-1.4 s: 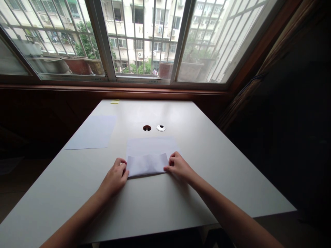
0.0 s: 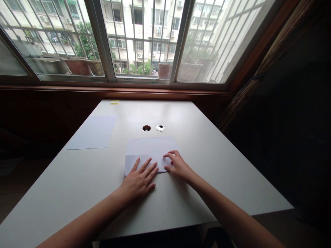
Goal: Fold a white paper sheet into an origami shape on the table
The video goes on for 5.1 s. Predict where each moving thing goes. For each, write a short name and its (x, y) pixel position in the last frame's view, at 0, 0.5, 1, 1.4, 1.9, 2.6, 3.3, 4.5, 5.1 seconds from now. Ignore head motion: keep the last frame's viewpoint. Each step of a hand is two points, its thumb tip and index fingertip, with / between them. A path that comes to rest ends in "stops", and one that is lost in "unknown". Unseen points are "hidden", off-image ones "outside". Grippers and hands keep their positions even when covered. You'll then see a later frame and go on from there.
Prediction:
folded white paper sheet: (147, 158) (149, 161) (148, 162) (147, 162) (146, 161) (147, 151) (147, 160) (148, 162) (149, 163)
left hand: (154, 185)/(160, 169) (148, 184)/(150, 165) (137, 169)/(140, 157) (136, 147)/(134, 141) (138, 144)/(134, 140) (158, 168)/(163, 159) (150, 188)/(158, 173) (137, 190)/(146, 177) (126, 189)/(136, 178)
right hand: (166, 167)/(163, 158) (167, 168)/(164, 158) (167, 168)/(164, 159) (167, 168)/(164, 158) (167, 168)/(163, 157) (167, 167)/(164, 157) (168, 167)/(164, 157) (153, 192)/(146, 176) (179, 183)/(169, 175)

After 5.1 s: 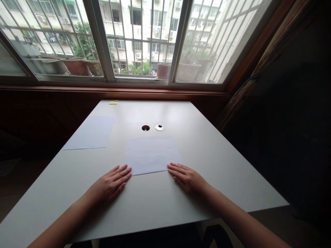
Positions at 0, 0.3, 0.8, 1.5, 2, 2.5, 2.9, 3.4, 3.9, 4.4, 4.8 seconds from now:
folded white paper sheet: (147, 161) (147, 161) (146, 160) (146, 160) (147, 160) (146, 160) (147, 159) (145, 157) (142, 155) stops
left hand: (124, 185)/(134, 175) (121, 184)/(132, 175) (128, 185)/(136, 175) (135, 184)/(141, 172) (119, 185)/(128, 173) (121, 179)/(126, 164) (129, 172)/(137, 167) (126, 171)/(134, 168) (118, 165)/(123, 159) (121, 161)/(119, 167) (121, 162)/(124, 169)
right hand: (176, 179)/(166, 171) (180, 175)/(171, 167) (171, 179)/(164, 169) (163, 180)/(155, 171) (177, 177)/(168, 170) (177, 177)/(169, 170) (174, 175)/(167, 169) (157, 172)/(151, 166) (158, 167)/(151, 165) stops

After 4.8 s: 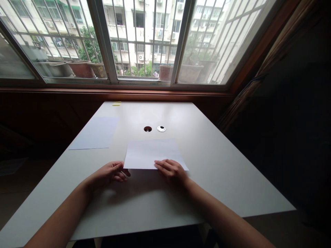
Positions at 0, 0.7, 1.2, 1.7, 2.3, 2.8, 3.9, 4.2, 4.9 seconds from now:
folded white paper sheet: (145, 158) (139, 166) (135, 170) (131, 170) (140, 173) (144, 165) (140, 163) (137, 162) (132, 159)
flat white paper sheet: (155, 151) (152, 158) (151, 158) (151, 156) (152, 155) (155, 159) (152, 154) (153, 155) (154, 150)
left hand: (125, 163)/(127, 170) (129, 157)/(124, 148) (128, 147)/(129, 144) (127, 148)/(130, 145) (139, 168)/(144, 169) (147, 184)/(155, 182) (155, 187)/(163, 178) (156, 184)/(163, 175) (156, 174)/(161, 163)
right hand: (161, 170)/(153, 167) (157, 177)/(150, 175) (151, 183)/(145, 177) (148, 177)/(141, 171) (155, 174)/(147, 172) (176, 158)/(172, 153) (180, 149)/(177, 147) (173, 158)/(170, 157) (170, 162)/(166, 156)

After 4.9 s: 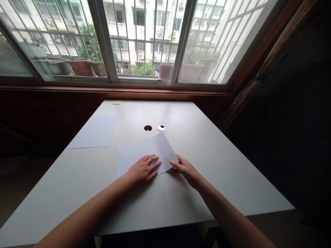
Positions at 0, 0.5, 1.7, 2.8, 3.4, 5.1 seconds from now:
folded white paper sheet: (134, 158) (138, 159) (136, 164) (140, 169) (140, 169) (139, 162)
flat white paper sheet: (155, 149) (154, 153) (166, 143) (148, 144) hidden hidden
left hand: (157, 173)/(162, 162) (156, 178)/(165, 175) (152, 190)/(162, 179) (109, 140)/(111, 144) unknown
right hand: (171, 161)/(167, 155) (174, 159)/(172, 156) (189, 148)/(189, 150) (177, 146)/(175, 147) (175, 149)/(172, 146) (159, 176)/(156, 162)

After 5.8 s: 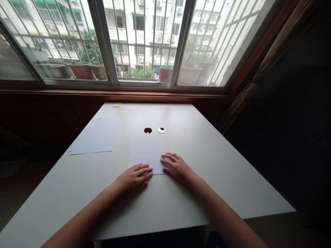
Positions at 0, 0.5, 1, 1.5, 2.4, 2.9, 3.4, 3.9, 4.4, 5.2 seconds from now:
folded white paper sheet: (147, 157) (148, 157) (150, 157) (155, 156) (151, 158) (150, 153) (147, 150) (149, 152) stops
left hand: (147, 183)/(155, 175) (145, 181)/(153, 175) (141, 180)/(149, 178) (128, 181)/(137, 178) unknown
right hand: (164, 170)/(160, 162) (159, 179)/(151, 176) (169, 178)/(162, 177) (175, 177)/(168, 176) (157, 178)/(154, 167) (156, 169)/(153, 169) (151, 168)/(148, 167) (156, 169)/(155, 169) (172, 167)/(170, 168) (162, 167)/(157, 166)

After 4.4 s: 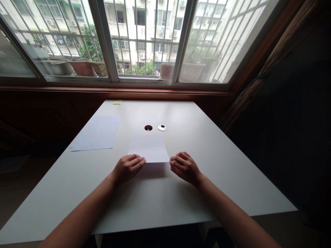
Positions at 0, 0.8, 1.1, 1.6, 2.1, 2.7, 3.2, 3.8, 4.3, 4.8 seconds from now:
left hand: (142, 165)/(147, 163) (143, 164)/(149, 161) (148, 166)/(153, 164) (150, 166)/(152, 165) (147, 166)/(148, 166) (141, 164)/(144, 164) (128, 157)/(130, 157) (140, 164)/(144, 162) (145, 167)/(147, 167) (146, 169)/(149, 169)
right hand: (172, 165)/(171, 166) (162, 165)/(157, 163) (158, 165)/(155, 164) (157, 166)/(154, 164) (160, 166)/(156, 164) (166, 163)/(162, 161) (172, 159)/(168, 156) (168, 162)/(165, 160) (159, 167)/(154, 165) (156, 170)/(153, 168)

